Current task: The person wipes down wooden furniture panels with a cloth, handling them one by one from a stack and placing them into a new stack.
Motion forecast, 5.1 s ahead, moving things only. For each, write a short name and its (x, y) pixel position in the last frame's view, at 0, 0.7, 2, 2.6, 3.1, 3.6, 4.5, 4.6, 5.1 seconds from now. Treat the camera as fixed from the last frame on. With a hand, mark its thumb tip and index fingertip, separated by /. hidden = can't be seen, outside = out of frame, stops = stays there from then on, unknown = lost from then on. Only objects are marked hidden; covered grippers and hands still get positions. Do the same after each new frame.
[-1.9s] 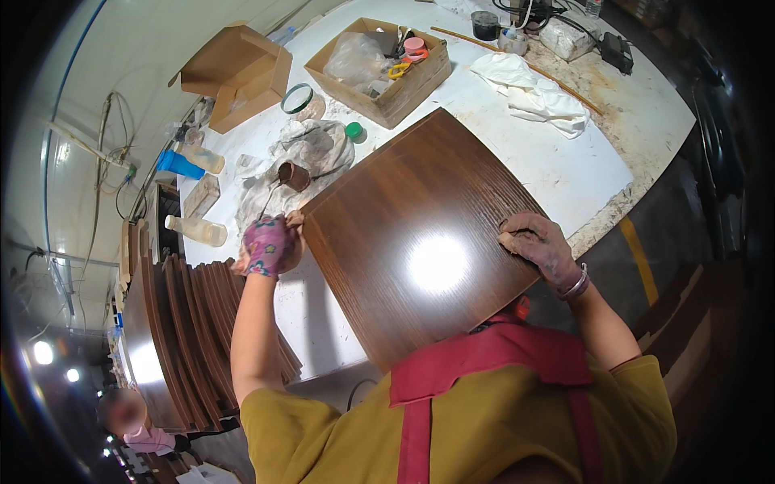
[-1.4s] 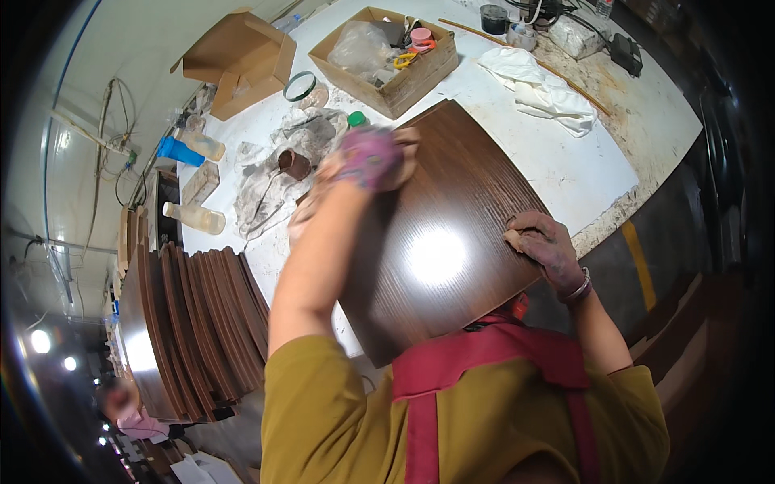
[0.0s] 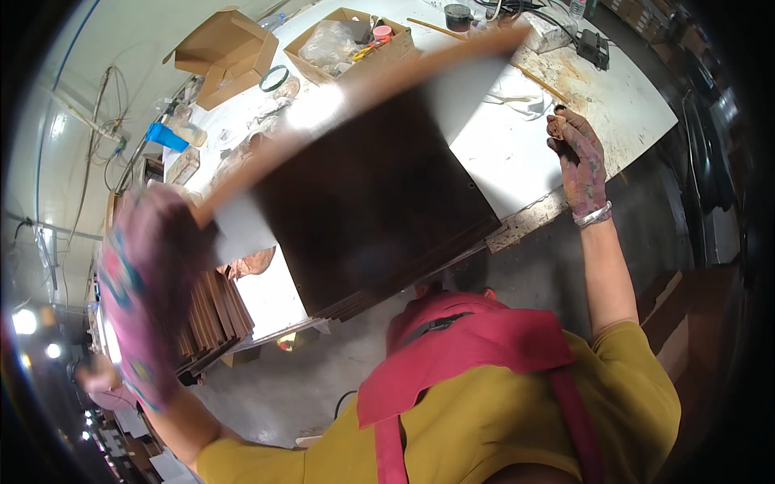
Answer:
dark brown wooden panel: (363, 121) (357, 203) (369, 206) (346, 210) (272, 123) (290, 146) (117, 302) (116, 312) (126, 321)
small brown wad of cloth: (557, 123) (449, 170) (481, 152) (565, 67) (458, 66) (401, 81) (117, 197) (108, 230) (102, 280)
left hand: (193, 248)/(177, 219) (385, 290)/(367, 248) (309, 327)/(310, 304) (223, 377)/(203, 340) (205, 244)/(197, 213) (207, 260)/(213, 241) (99, 362)/(95, 346) (100, 363)/(95, 346) (118, 356)/(115, 348)
right hand: (560, 120)/(553, 110) (459, 164)/(446, 156) (487, 154)/(477, 140) (584, 80)/(556, 49) (471, 65)/(457, 57) (403, 88)/(392, 81) (119, 186)/(112, 186) (107, 217)/(102, 219) (97, 279)/(89, 263)

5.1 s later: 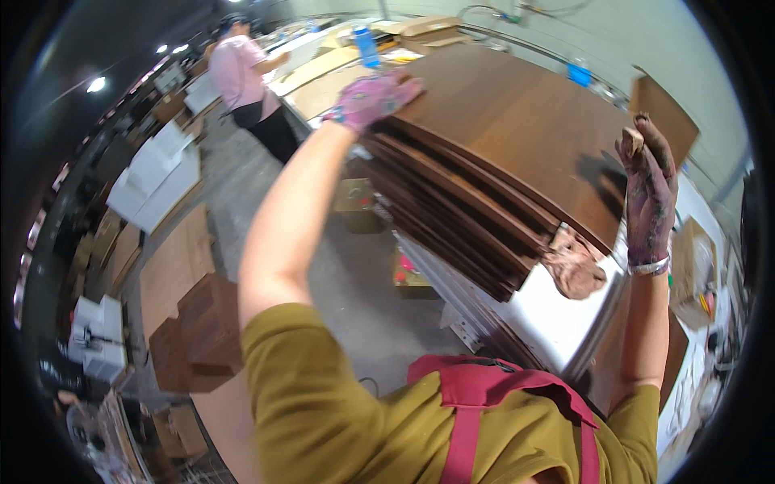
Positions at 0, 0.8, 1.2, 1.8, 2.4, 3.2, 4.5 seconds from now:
dark brown wooden panel: (509, 127) (521, 97) stops
dark brown wooden panel: (618, 351) (618, 351) (618, 351) (612, 364) (623, 358) (612, 366) (631, 364)
small brown wad of cloth: (631, 143) (672, 331) (665, 386) (663, 396) (666, 445) (633, 257) (690, 344)
left hand: (410, 93)/(409, 82) (553, 196)/(575, 161) (613, 379)/(630, 360) (644, 301)/(650, 276) (642, 425)/(653, 416) (619, 306)/(609, 280) (622, 316)/(641, 295)
right hand: (652, 153)/(645, 123) (677, 344)/(679, 326) (667, 393)/(670, 379) (658, 402)/(664, 394) (661, 448)/(671, 436) (633, 263)/(633, 258) (687, 347)/(688, 343)

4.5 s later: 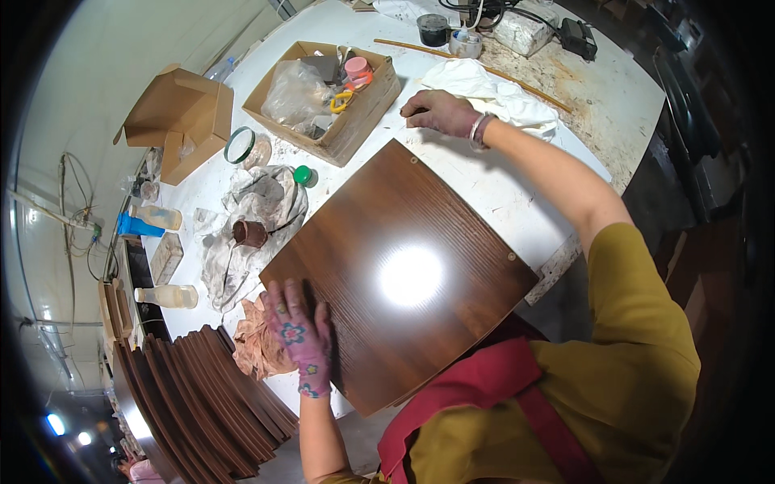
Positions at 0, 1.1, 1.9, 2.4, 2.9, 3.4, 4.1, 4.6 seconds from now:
dark brown wooden panel: (394, 272) (403, 273) (404, 282) (398, 284) (392, 282) (377, 294) (377, 297) (374, 304)
small brown wad of cloth: (408, 116) (467, 204) (524, 296) (482, 327) (354, 418) (333, 412) (298, 353) (236, 247)
left hand: (318, 307)/(290, 281) (346, 301)/(330, 272) (360, 312)/(350, 284) (362, 312)/(350, 286) (351, 309)/(345, 288) (440, 345)/(411, 313) (447, 343)/(410, 312) (451, 349)/(413, 314)
right hand: (411, 124)/(408, 117) (474, 214)/(469, 206) (521, 301)/(526, 293) (482, 329)/(486, 324) (362, 425)/(359, 419) (357, 418)/(349, 413) (317, 358)/(313, 356) (250, 253)/(249, 245)

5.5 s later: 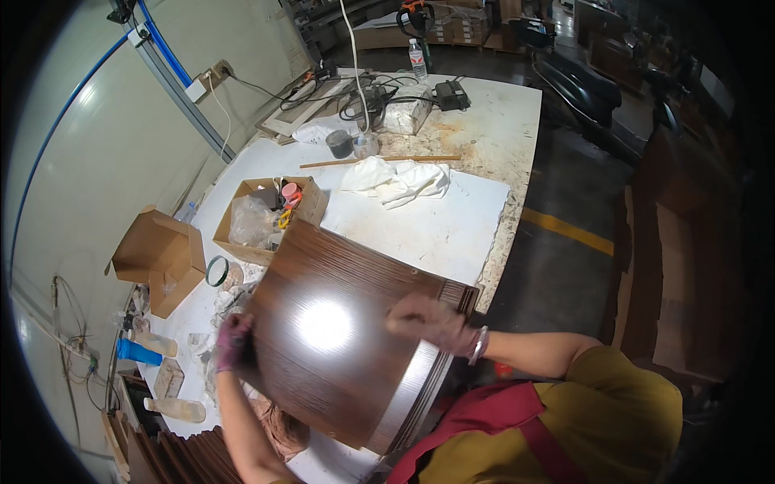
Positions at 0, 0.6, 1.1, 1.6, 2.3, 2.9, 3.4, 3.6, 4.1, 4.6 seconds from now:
dark brown wooden panel: (345, 327) (388, 346) (344, 344) (338, 331) (363, 336) (349, 346) (351, 344) (344, 345) (358, 328) (373, 336)
small brown wad of cloth: (397, 319) (479, 204) (415, 287) (411, 300) (315, 303) (243, 341) (252, 329) (271, 304) (325, 217) (341, 216)
left hand: (252, 315)/(247, 322) (413, 438)/(398, 412) (431, 348)/(405, 322) (301, 391)/(278, 387) (298, 331)/(272, 324) (349, 339)/(320, 327) (353, 343)/(327, 330) (347, 345)/(320, 329) (340, 352)/(316, 335) (301, 303)/(284, 299)
right hand: (398, 326)/(394, 319) (483, 203)/(473, 197) (418, 284)/(410, 277) (412, 301)/(405, 293) (320, 303)/(310, 299) (250, 346)/(250, 342) (261, 335)/(259, 330) (276, 309)/(274, 307) (329, 223)/(331, 223) (343, 220)/(341, 218)

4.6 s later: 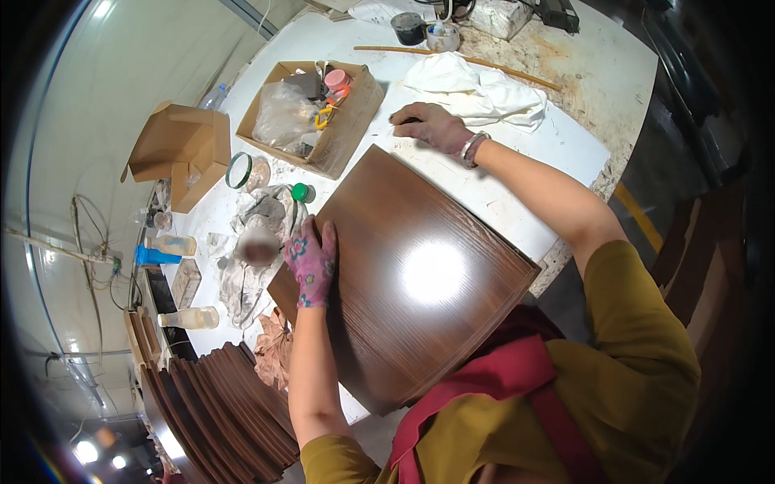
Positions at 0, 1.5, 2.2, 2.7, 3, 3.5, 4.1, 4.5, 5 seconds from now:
dark brown wooden panel: (406, 272) (395, 281) (387, 283) (393, 274) (394, 273) (402, 264) (409, 265) (390, 272) (384, 279)
small brown wad of cloth: (396, 125) (450, 186) (523, 260) (552, 263) (503, 320) (467, 349) (419, 408) (360, 415) (371, 417)
left hand: (330, 224)/(310, 215) (321, 234)/(307, 227) (323, 230)/(306, 223) (324, 250)/(301, 231) (337, 303)/(323, 280) (341, 300)/(324, 279) (341, 298)/(326, 280) (445, 334)/(419, 311) (453, 336)/(419, 318)
right hand: (398, 131)/(396, 125) (456, 194)/(447, 191) (531, 268)/(526, 260) (553, 273)/(556, 261) (513, 316)/(512, 312) (470, 352)/(470, 348) (424, 410)/(413, 407) (381, 418)/(374, 412) (383, 423)/(384, 409)

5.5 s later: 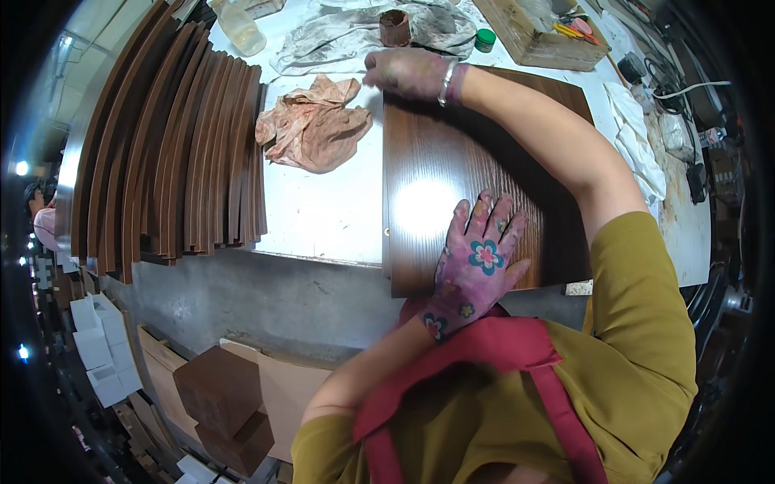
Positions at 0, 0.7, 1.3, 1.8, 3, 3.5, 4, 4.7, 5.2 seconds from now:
dark brown wooden panel: (484, 181) (495, 173) (502, 158) (183, 56) (87, 119) stops
small brown wad of cloth: (369, 73) (621, 143) (614, 162) outside (389, 47) (540, 130) (455, 34) (396, 55) (529, 65)
left hand: (523, 262)/(514, 213) (352, 289)/(361, 279) (463, 277)/(434, 250) (33, 282)/(49, 237) unknown
right hand: (373, 82)/(371, 81) (616, 143)/(612, 130) (621, 160)/(611, 145) outside (396, 46)/(389, 34) (543, 137)/(538, 116) (451, 35)/(449, 33) (395, 61)/(397, 59) (529, 73)/(526, 72)

